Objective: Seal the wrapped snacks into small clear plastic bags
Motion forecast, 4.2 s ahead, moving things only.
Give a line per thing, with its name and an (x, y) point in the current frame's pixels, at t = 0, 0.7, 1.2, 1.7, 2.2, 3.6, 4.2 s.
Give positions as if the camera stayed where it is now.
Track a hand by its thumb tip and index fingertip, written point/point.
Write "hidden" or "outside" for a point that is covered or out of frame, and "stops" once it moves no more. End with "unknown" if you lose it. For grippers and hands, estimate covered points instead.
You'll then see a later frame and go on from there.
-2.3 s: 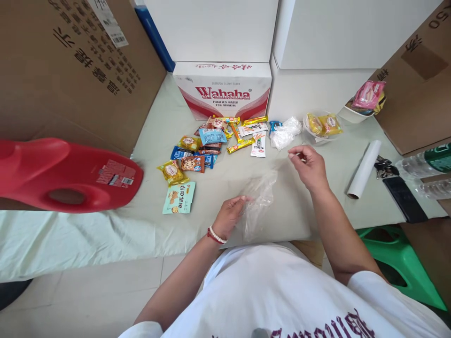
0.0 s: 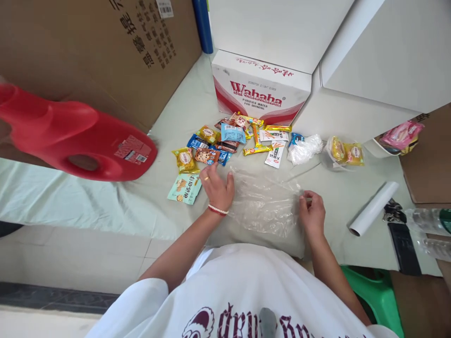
clear plastic film: (263, 204) (257, 202) (257, 202) (257, 202) (262, 199) (245, 181) (248, 184)
light blue snack packet: (233, 133) (233, 133) (256, 161) (263, 192) stops
left hand: (231, 175)/(224, 167) (244, 195)/(240, 177) (245, 196)/(240, 177) (236, 205)/(244, 190) (227, 225)/(238, 202) (210, 171)/(211, 173) (256, 198)/(264, 192)
right hand: (303, 197)/(304, 194) (255, 151)/(253, 140) (252, 168)/(250, 148) (271, 223)/(270, 203) (297, 219)/(291, 218) (260, 183)/(256, 184) (260, 169)/(259, 161)

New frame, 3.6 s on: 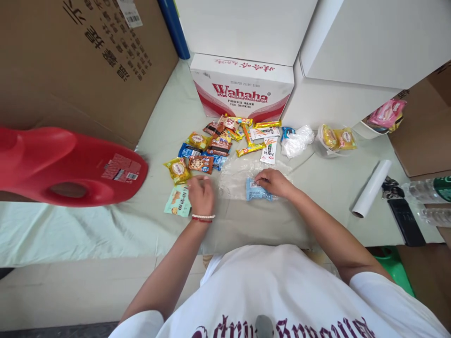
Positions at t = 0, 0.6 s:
left hand: (205, 177)/(207, 180) (256, 197)/(264, 190)
right hand: (258, 181)/(255, 183) (256, 167)/(253, 159)

